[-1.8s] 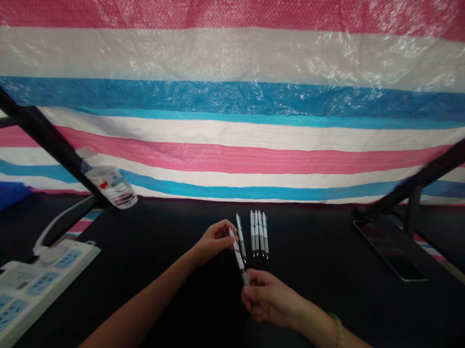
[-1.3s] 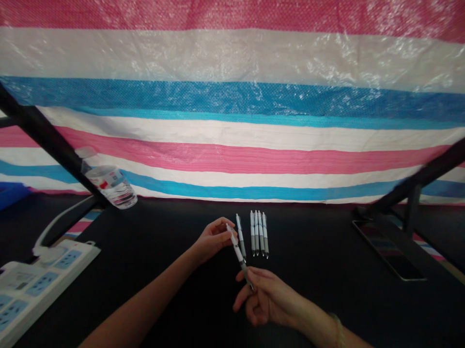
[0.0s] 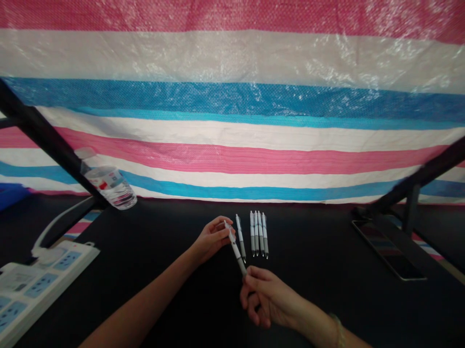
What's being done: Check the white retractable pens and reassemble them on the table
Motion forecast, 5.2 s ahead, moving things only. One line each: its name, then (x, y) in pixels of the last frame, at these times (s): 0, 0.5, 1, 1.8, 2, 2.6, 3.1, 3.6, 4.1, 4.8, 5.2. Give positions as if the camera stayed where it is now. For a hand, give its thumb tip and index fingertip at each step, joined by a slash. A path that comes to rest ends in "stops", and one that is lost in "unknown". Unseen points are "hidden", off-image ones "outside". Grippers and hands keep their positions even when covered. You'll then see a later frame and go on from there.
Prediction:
white retractable pen with grey grip: (237, 252) (237, 253) (237, 252) (235, 248) (235, 250) (236, 250) (237, 250) (237, 250) (230, 237) (238, 239) (239, 238)
left hand: (231, 231)/(230, 225) (231, 231)/(231, 225) (231, 233)/(232, 226) (234, 230)/(229, 211) (236, 231)/(232, 216) (238, 231)/(231, 219) (237, 231)/(230, 220) (237, 230)/(230, 219) (230, 225)/(223, 212) (247, 264)/(251, 241) (247, 264)/(250, 252)
right hand: (245, 273)/(243, 282) (245, 274)/(246, 282) (246, 275)/(248, 291) (248, 266)/(238, 281) (247, 269)/(239, 268) (246, 271)/(240, 268) (245, 273)/(240, 268) (245, 273)/(240, 268) (246, 271)/(241, 262) (260, 263)/(248, 259) (252, 263)/(245, 261)

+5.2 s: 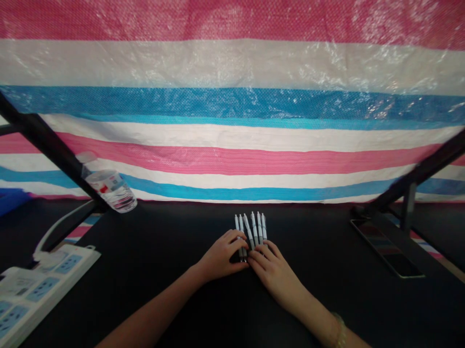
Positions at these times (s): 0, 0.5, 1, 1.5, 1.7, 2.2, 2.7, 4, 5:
white retractable pen with grey grip: (250, 235) (253, 240) (265, 242) (259, 229) (243, 245) (239, 250) stops
left hand: (247, 264)/(250, 252) (249, 269)/(251, 250) (240, 241)/(242, 234) (234, 231)/(235, 222) (233, 229)/(235, 225) (230, 229)/(233, 229) stops
right hand: (252, 263)/(245, 262) (251, 266)/(248, 270) (273, 249)/(278, 252) (271, 248)/(278, 254) (253, 265)/(260, 271) (248, 269)/(239, 265) (247, 269)/(249, 289) (249, 265)/(242, 276) (249, 266)/(243, 275)

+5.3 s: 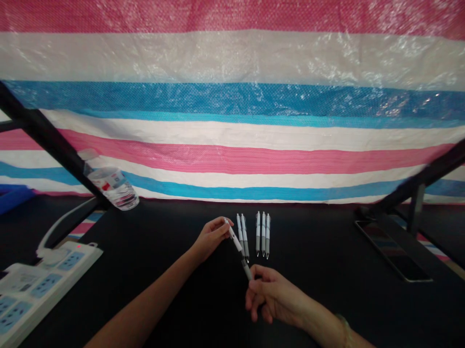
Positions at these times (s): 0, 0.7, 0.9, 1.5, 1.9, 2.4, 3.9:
white retractable pen with grey grip: (240, 250) (239, 251) (240, 255) (238, 255) (238, 255) (239, 256) (232, 243)
left hand: (231, 224)/(232, 226) (227, 222)/(229, 224) (235, 235)/(234, 235) (232, 234)/(232, 236) (232, 235)/(232, 235) (232, 234)/(232, 235) (234, 228)/(230, 212)
right hand: (248, 284)/(251, 282) (247, 294)/(249, 285) (247, 289)/(250, 283) (250, 274)/(245, 282) (250, 271)/(244, 281) (246, 286)/(250, 284) (252, 264)/(237, 274)

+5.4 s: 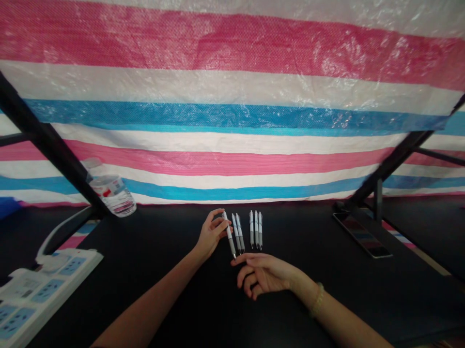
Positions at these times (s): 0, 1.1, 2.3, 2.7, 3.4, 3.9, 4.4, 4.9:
white retractable pen with grey grip: (251, 229) (251, 229) (255, 235) (261, 237) (243, 262) stops
left hand: (229, 222)/(224, 212) (234, 228)/(232, 213) (234, 239)/(242, 232) (234, 256)/(235, 234) (229, 258)/(230, 258) (228, 255)/(226, 262) stops
right hand: (248, 261)/(234, 265) (245, 270)/(235, 276) (253, 252)/(249, 254) (281, 227)/(287, 232) (259, 254)/(258, 270) (260, 259)/(255, 262) (263, 254)/(264, 267) (265, 251)/(266, 272)

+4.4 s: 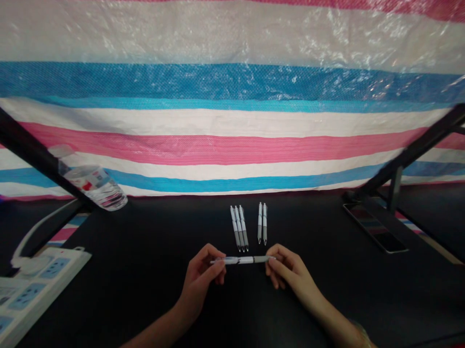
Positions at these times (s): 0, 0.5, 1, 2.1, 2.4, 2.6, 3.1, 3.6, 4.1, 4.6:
white retractable pen with grey grip: (245, 260) (244, 260) (243, 259) (243, 254) (243, 254) (241, 251) (243, 263) (244, 268) stops
left hand: (224, 258)/(224, 263) (223, 258)/(223, 262) (222, 257)/(222, 262) (219, 253)/(218, 259) (216, 253)/(215, 259) (214, 251)/(213, 256) (228, 260)/(224, 264) stops
right hand: (268, 256)/(268, 268) (270, 252)/(271, 274) (268, 255)/(267, 264) (276, 254)/(278, 257) (280, 254)/(280, 256) (285, 251)/(285, 252) (270, 265)/(267, 262) (271, 266)/(272, 286) (268, 267)/(265, 262) (267, 271)/(263, 280)

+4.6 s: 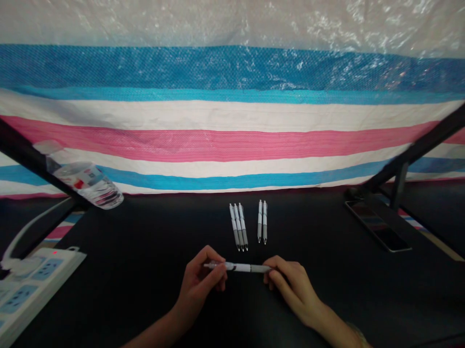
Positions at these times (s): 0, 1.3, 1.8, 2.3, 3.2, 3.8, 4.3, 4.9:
white retractable pen with grey grip: (241, 268) (231, 266) (229, 265) (229, 268) (230, 230) stops
white retractable pen with grey grip: (260, 221) (260, 221) (260, 221) (260, 221) (260, 221) (262, 242) (263, 278) (254, 278)
left hand: (226, 263)/(223, 268) (234, 255)/(225, 234) (231, 252)/(219, 230) (231, 251)/(222, 232) (228, 243)/(227, 225) (226, 270)/(231, 257) (239, 290)/(239, 252) (235, 277)/(235, 277)
right hand: (267, 272)/(263, 281) (253, 288)/(245, 285) (253, 289)/(245, 284) (253, 287)/(246, 284) (264, 260)/(250, 251) (269, 280)/(252, 276) (295, 268)/(295, 272) (276, 266)/(270, 271)

